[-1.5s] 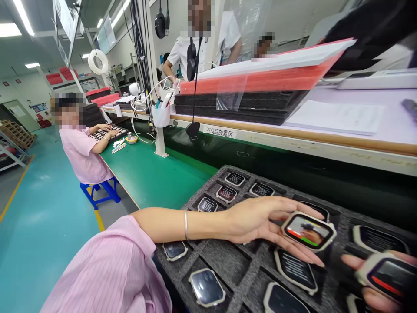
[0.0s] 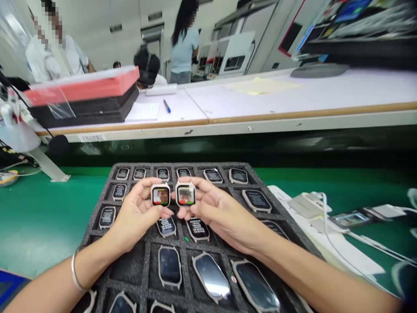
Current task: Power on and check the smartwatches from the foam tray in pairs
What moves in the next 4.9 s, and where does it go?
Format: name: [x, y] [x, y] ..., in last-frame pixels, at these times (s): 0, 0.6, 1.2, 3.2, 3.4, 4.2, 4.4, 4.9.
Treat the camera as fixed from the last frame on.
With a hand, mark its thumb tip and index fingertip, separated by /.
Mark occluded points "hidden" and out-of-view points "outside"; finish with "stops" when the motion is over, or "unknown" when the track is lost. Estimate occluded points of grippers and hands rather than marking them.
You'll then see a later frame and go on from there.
silver smartwatch body: [160, 196] [163, 193] [159, 193] hidden [109, 174] [156, 203] [158, 204] [157, 208]
silver smartwatch body: [186, 194] [187, 191] [182, 193] hidden [218, 173] [179, 201] stops
left hand: [170, 207]/[160, 183] [165, 200]/[160, 178] [170, 197]/[159, 181] unknown

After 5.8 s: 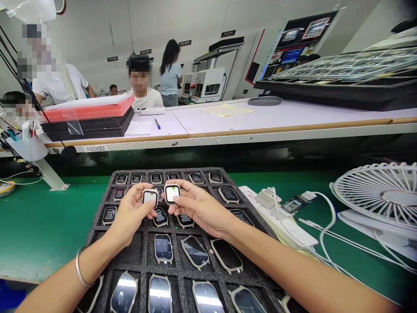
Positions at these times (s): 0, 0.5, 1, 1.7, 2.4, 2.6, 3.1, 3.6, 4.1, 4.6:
silver smartwatch body: [172, 194] [173, 195] [177, 198] [178, 197] [180, 199] [176, 197] [173, 195] [179, 196] [174, 194] [175, 194]
right hand: [169, 198]/[166, 184] [170, 207]/[166, 185] [169, 196]/[169, 190] [169, 206]/[169, 189] [175, 184]/[171, 191] [174, 185]/[168, 188] [170, 205]/[166, 186] [169, 202]/[170, 189] [173, 199]/[167, 185] [178, 208]/[168, 186]

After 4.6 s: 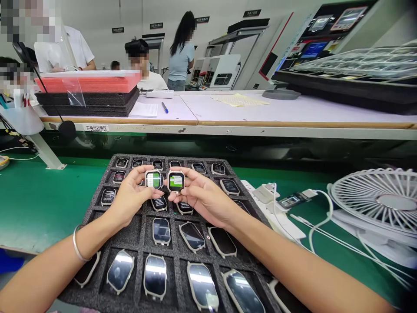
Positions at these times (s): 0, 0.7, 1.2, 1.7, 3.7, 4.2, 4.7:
silver smartwatch body: [153, 179] [151, 182] [153, 178] [154, 183] [100, 218] [97, 220] [101, 207]
silver smartwatch body: [176, 181] [178, 182] [179, 179] [184, 183] [127, 220] [125, 222] [128, 210]
black foam tray of smartwatches: [171, 209] [171, 209] [171, 209] [171, 209] [168, 203] [170, 206] [169, 200]
silver smartwatch body: [161, 231] [161, 231] [161, 231] [161, 231] [161, 231] [154, 225] [158, 218]
silver smartwatch body: [192, 237] [192, 237] [192, 237] [192, 237] [192, 237] [177, 228] [187, 224]
left hand: [159, 188]/[152, 169] [153, 172]/[149, 173] [156, 185]/[152, 166] [156, 180]/[154, 171] [60, 238]/[88, 222] [21, 281]/[67, 224] [90, 257]/[89, 229]
right hand: [180, 193]/[171, 171] [179, 192]/[171, 172] [181, 190]/[174, 169] [179, 178]/[178, 175] unknown

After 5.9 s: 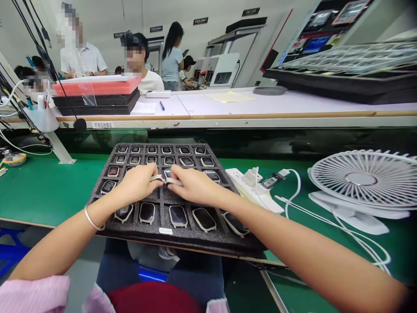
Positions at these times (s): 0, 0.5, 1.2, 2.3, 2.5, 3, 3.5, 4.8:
silver smartwatch body: [156, 178] [150, 164] stops
silver smartwatch body: [171, 177] [163, 161] stops
left hand: [159, 181]/[156, 178] [158, 167]/[156, 158] [157, 171]/[156, 158] stops
right hand: [171, 182]/[172, 179] [163, 167]/[158, 158] [169, 167]/[157, 159] stops

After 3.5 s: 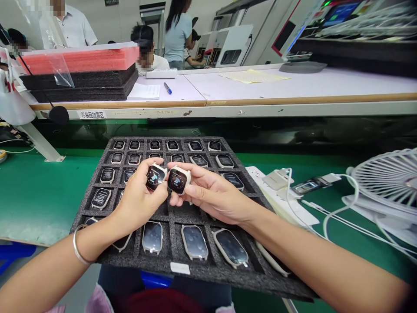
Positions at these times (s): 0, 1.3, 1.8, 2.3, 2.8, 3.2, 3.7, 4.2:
silver smartwatch body: [155, 177] [153, 175] [160, 173] [162, 176] [163, 178] [163, 177] [164, 178] [165, 180]
silver smartwatch body: [179, 180] [178, 179] [187, 173] [184, 176] [185, 176] [186, 176] stops
left hand: [165, 182]/[162, 163] [166, 181]/[161, 162] [159, 165]/[160, 157] [167, 181]/[164, 166] [168, 181]/[164, 167] [169, 182]/[164, 166] [163, 170]/[165, 166] [167, 180]/[167, 168]
right hand: [184, 187]/[167, 166] [182, 186]/[167, 166] [186, 169]/[174, 161] [181, 184]/[172, 166] [179, 182]/[173, 167] [180, 184]/[174, 167] [185, 166]/[177, 167] [179, 178]/[176, 168]

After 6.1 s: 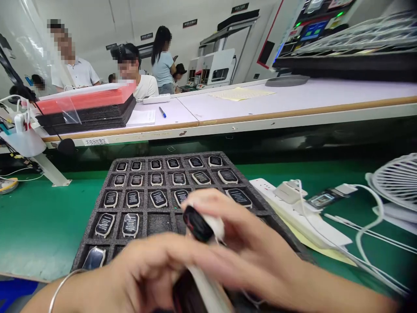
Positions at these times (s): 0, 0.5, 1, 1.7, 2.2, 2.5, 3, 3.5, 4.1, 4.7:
silver smartwatch body: [160, 195] [157, 190] [163, 194] [165, 196] [164, 196] [164, 195] [163, 194] [165, 195] [164, 196] [167, 199]
silver smartwatch body: [201, 223] [193, 193] [188, 194] stops
right hand: [202, 247]/[185, 211] [196, 209]/[186, 176] [188, 204]/[182, 181] [190, 211]/[180, 183] [189, 211]/[180, 183] [188, 210]/[180, 183] [190, 208]/[182, 182] [190, 210]/[181, 181] [186, 208]/[180, 182] [186, 204]/[180, 184]

